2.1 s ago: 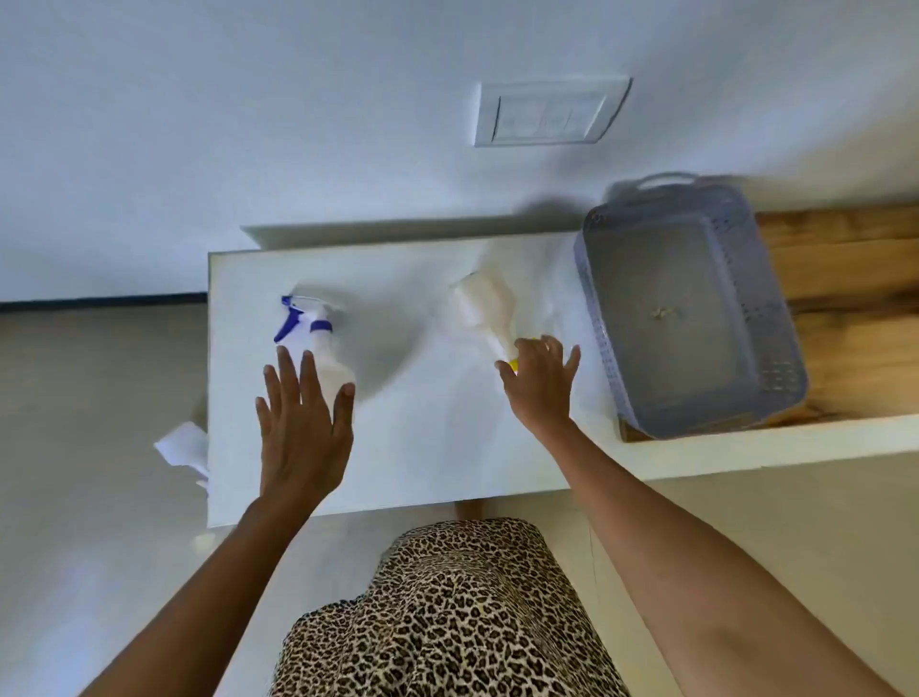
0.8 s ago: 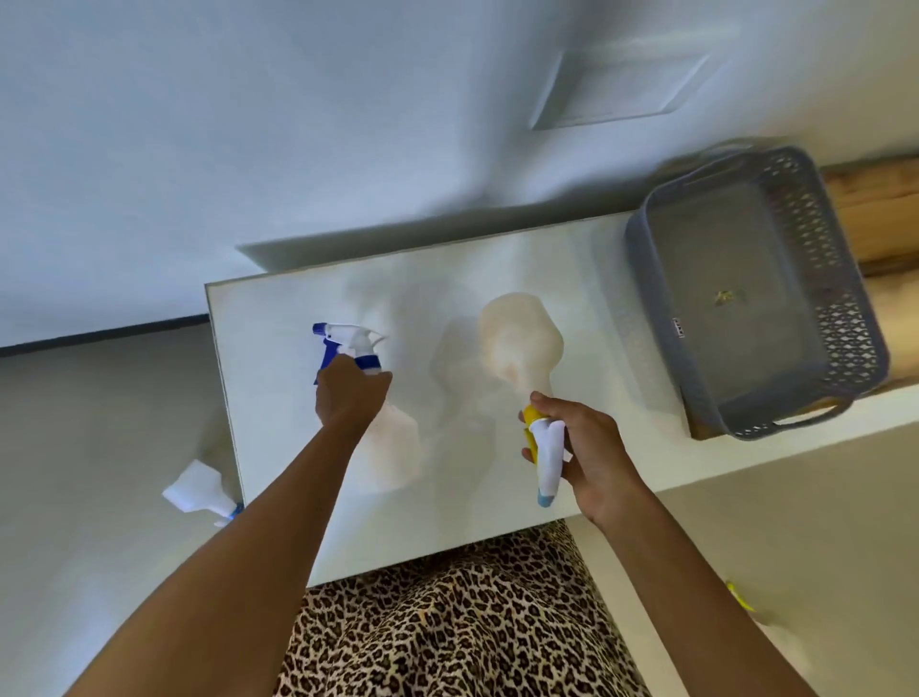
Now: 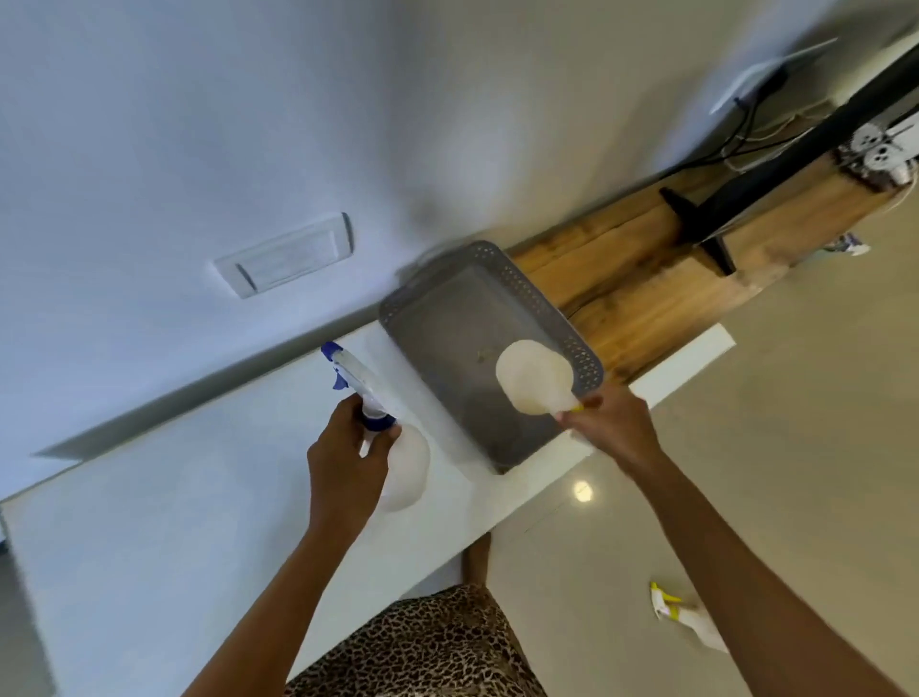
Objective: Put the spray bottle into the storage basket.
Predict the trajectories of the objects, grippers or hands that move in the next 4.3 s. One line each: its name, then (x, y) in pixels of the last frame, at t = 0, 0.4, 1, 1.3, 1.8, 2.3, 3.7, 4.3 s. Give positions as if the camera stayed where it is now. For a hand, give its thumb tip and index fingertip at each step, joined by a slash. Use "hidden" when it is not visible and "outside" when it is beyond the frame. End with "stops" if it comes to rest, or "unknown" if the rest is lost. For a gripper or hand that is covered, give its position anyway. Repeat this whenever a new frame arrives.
spray bottle with navy trigger and collar: (388, 443) (478, 403) (512, 398) (528, 395) (531, 396) (527, 407) hidden hidden
spray bottle with yellow trigger and light blue tip: (543, 385) (567, 370) (563, 370) (574, 362) stops
left hand: (397, 422)/(380, 397) (489, 387)/(465, 363) (528, 392)/(514, 362) (544, 404)/(555, 372) (519, 413)/(515, 378) (520, 443)/(518, 413) (731, 631)/(727, 605) (637, 590)/(638, 569)
right hand: (560, 413)/(578, 410) (592, 354)/(587, 343) (570, 334)/(565, 290) (596, 374)/(564, 356) (572, 422)/(560, 388) (567, 424)/(551, 391) (767, 658)/(755, 637) (666, 624)/(663, 604)

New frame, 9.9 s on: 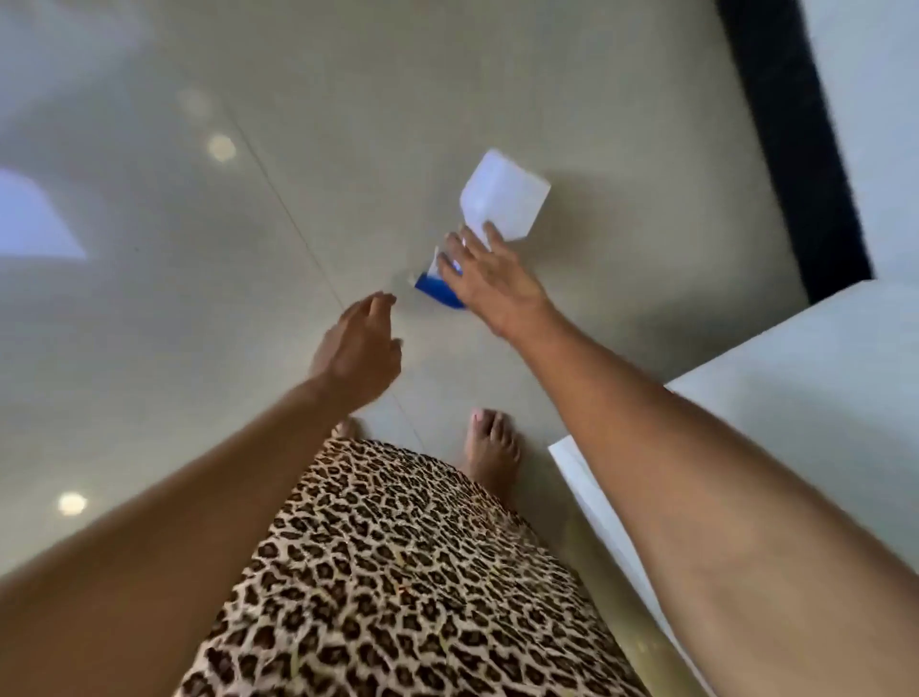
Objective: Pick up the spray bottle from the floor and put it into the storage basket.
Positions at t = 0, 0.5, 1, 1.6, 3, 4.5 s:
spray bottle with solid blue head: (491, 216) (511, 197) hidden hidden hidden hidden
left hand: (396, 336)/(387, 289) (369, 323)/(366, 286) unknown
right hand: (473, 276)/(445, 244) (490, 248)/(445, 219) unknown

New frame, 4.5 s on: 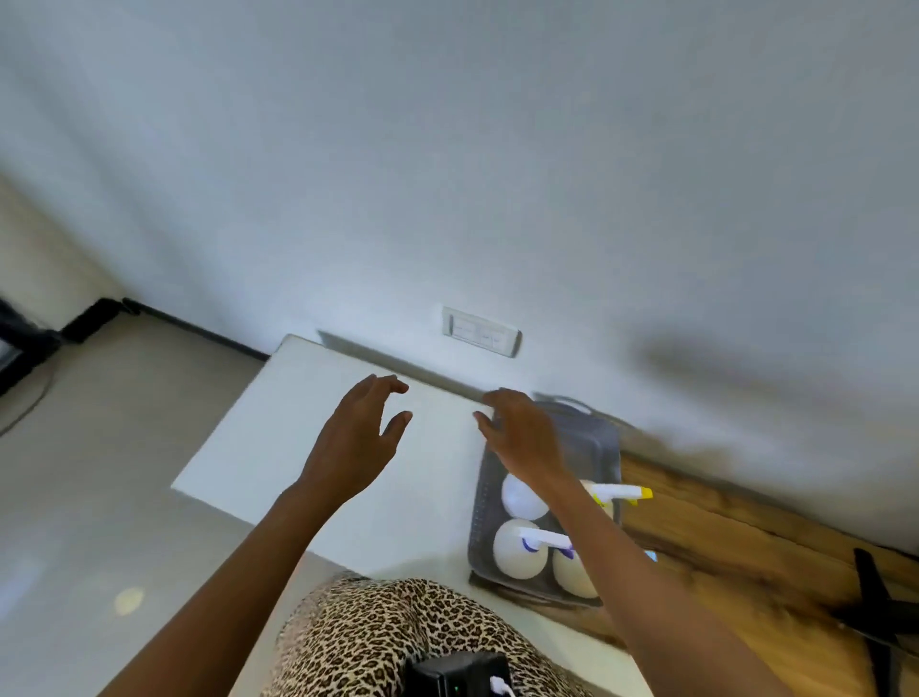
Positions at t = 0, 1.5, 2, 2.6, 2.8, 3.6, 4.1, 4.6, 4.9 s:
left hand: (401, 414)/(398, 386) outside outside outside outside outside outside outside outside
right hand: (474, 415)/(478, 400) outside outside outside outside outside outside outside outside

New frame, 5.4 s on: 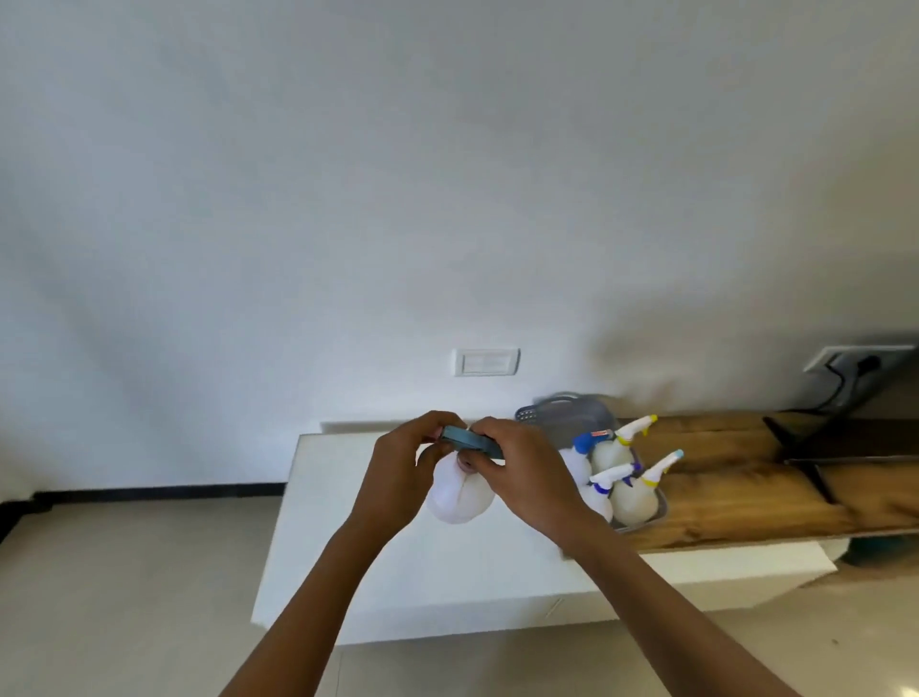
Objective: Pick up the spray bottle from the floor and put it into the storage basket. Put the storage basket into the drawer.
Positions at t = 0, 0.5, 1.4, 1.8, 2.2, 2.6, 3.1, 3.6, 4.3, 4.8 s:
spray bottle with teal and pink head: (461, 480) (583, 392) (597, 410) stops
left hand: (451, 439)/(476, 429) (546, 355)/(549, 343) (543, 363)/(544, 360) (545, 366)/(546, 363) (586, 360)/(589, 359) (688, 402)/(694, 404) outside outside unknown
right hand: (466, 445)/(466, 429) (607, 358)/(619, 367) (605, 390)/(611, 399) (601, 378)/(606, 398) (657, 376)/(657, 382) (799, 464)/(789, 475) outside unknown

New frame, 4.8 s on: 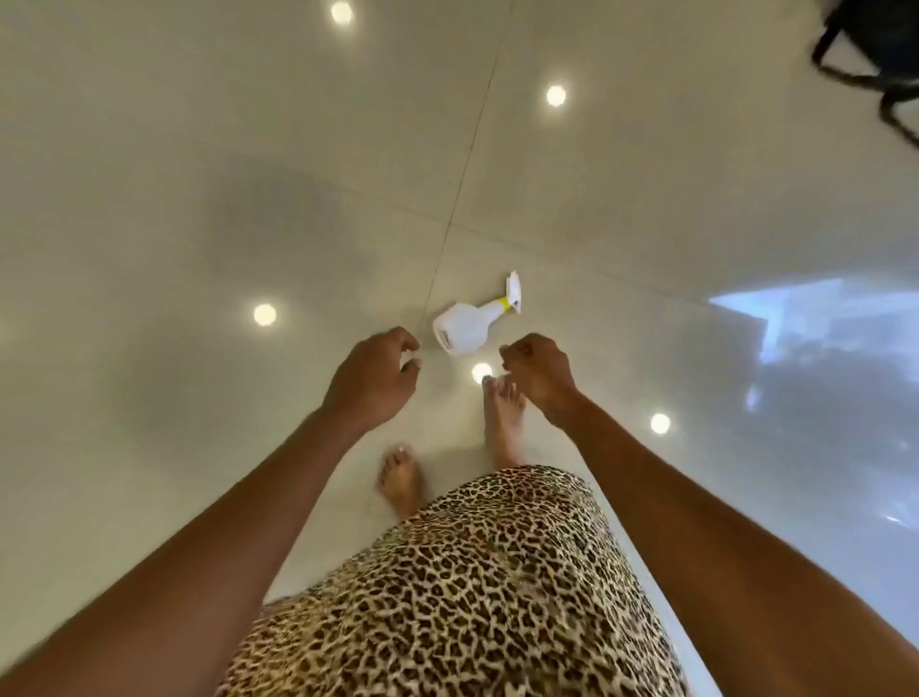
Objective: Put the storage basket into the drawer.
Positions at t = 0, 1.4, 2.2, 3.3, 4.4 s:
spray bottle with white head and yellow collar: (472, 322) (340, 238) hidden hidden outside
left hand: (422, 356)/(417, 340) (377, 313)/(222, 246) unknown
right hand: (504, 345)/(507, 353) (455, 106)/(416, 101) unknown

